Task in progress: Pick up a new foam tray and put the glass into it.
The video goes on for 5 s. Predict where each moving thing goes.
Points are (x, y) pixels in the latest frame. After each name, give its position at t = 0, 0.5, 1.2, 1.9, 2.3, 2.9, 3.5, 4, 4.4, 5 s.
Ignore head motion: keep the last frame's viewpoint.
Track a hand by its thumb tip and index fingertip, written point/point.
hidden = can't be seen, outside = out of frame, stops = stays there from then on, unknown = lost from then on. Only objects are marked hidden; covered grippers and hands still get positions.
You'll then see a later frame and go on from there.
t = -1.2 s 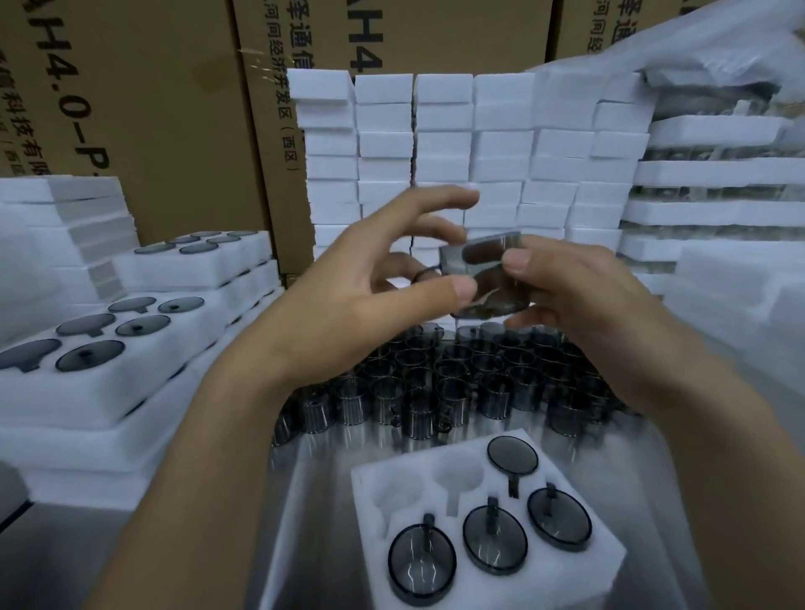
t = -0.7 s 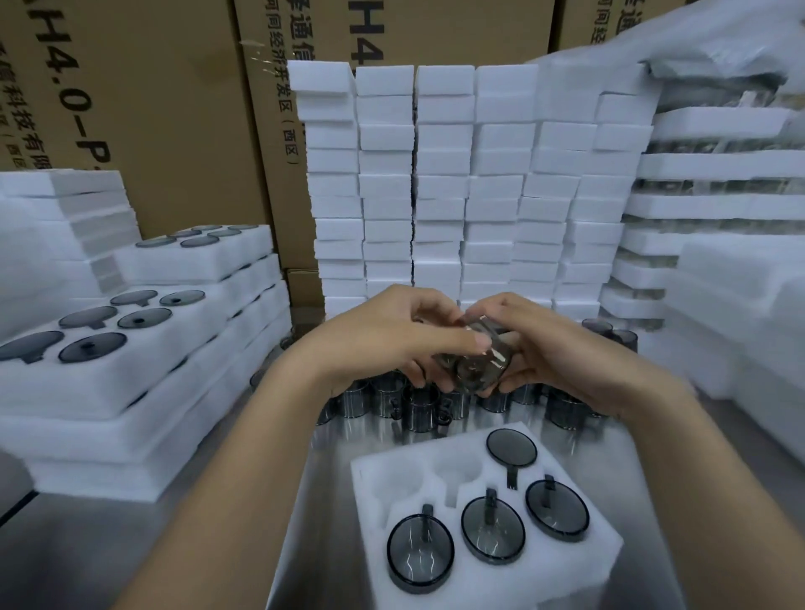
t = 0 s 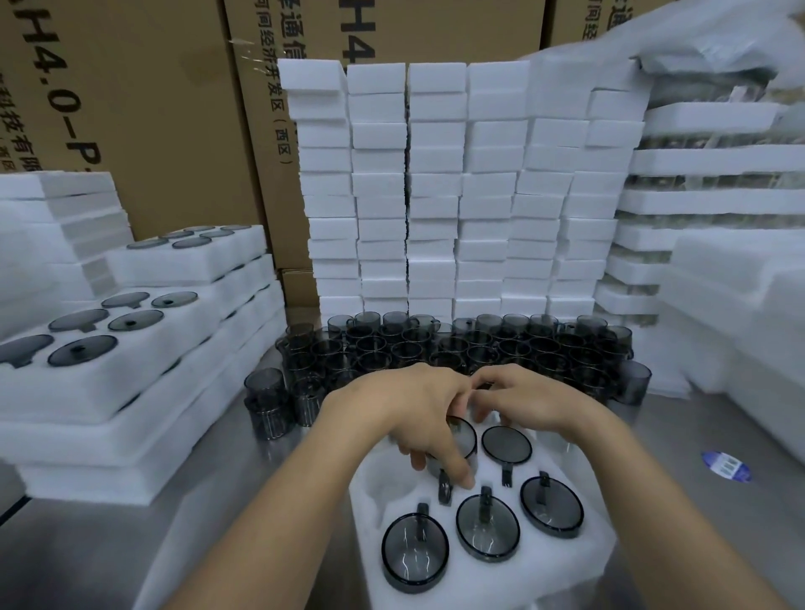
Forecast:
smoky gray glass cup: (455, 443) (455, 451) (454, 460) stops
smoky gray glass cup: (558, 407) (558, 407) (553, 405) (447, 148) (504, 144) (513, 104) (471, 130) (477, 91) hidden (425, 86)
left hand: (466, 485)/(450, 421) (467, 479)/(461, 431) (462, 478)/(452, 439) (476, 248)/(454, 149) (522, 207)/(479, 78) (525, 198)/(448, 99) (450, 142)/(533, 202) (468, 201)/(457, 102) (449, 220)/(420, 97) (451, 221)/(394, 80)
right hand: (464, 393)/(462, 400) (508, 357)/(503, 364) (557, 399)/(574, 417) (502, 250)/(500, 190) unknown

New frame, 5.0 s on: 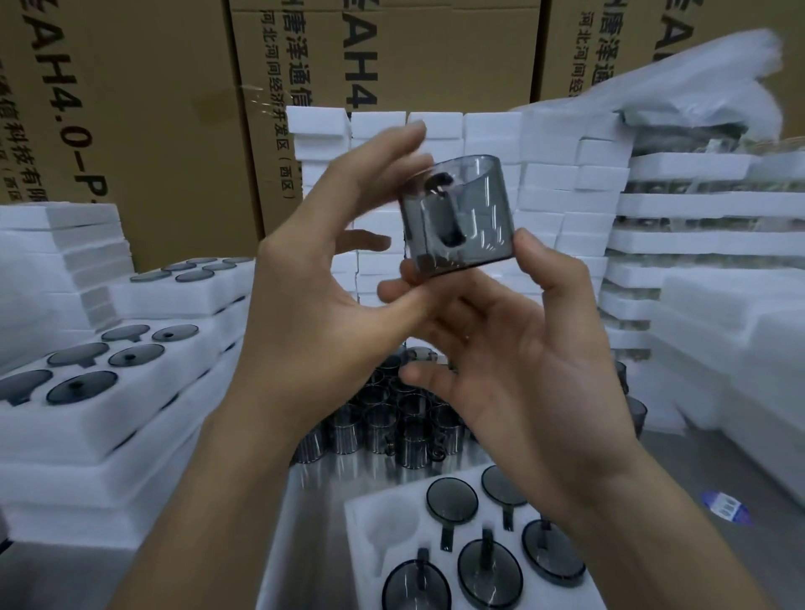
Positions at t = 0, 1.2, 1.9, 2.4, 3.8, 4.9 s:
smoky gray glass cup: (450, 501) (450, 501) (450, 501) (450, 501) (448, 481) hidden
smoky gray glass cup: (457, 216) (473, 274) (396, 497) (382, 505) (379, 496) hidden
white six-slot foam tray: (477, 551) (477, 551) (477, 551) (477, 551) (463, 544) (71, 334)
left hand: (456, 274)/(405, 149) (458, 298)/(455, 239) (440, 505)/(392, 467) (428, 523)/(387, 480) (423, 563)/(356, 469) (38, 302)/outside
right hand: (504, 240)/(400, 270) (498, 262)/(443, 330) (526, 442)/(521, 458) (517, 461)/(511, 466) (521, 448)/(505, 462) (495, 496)/(484, 516)

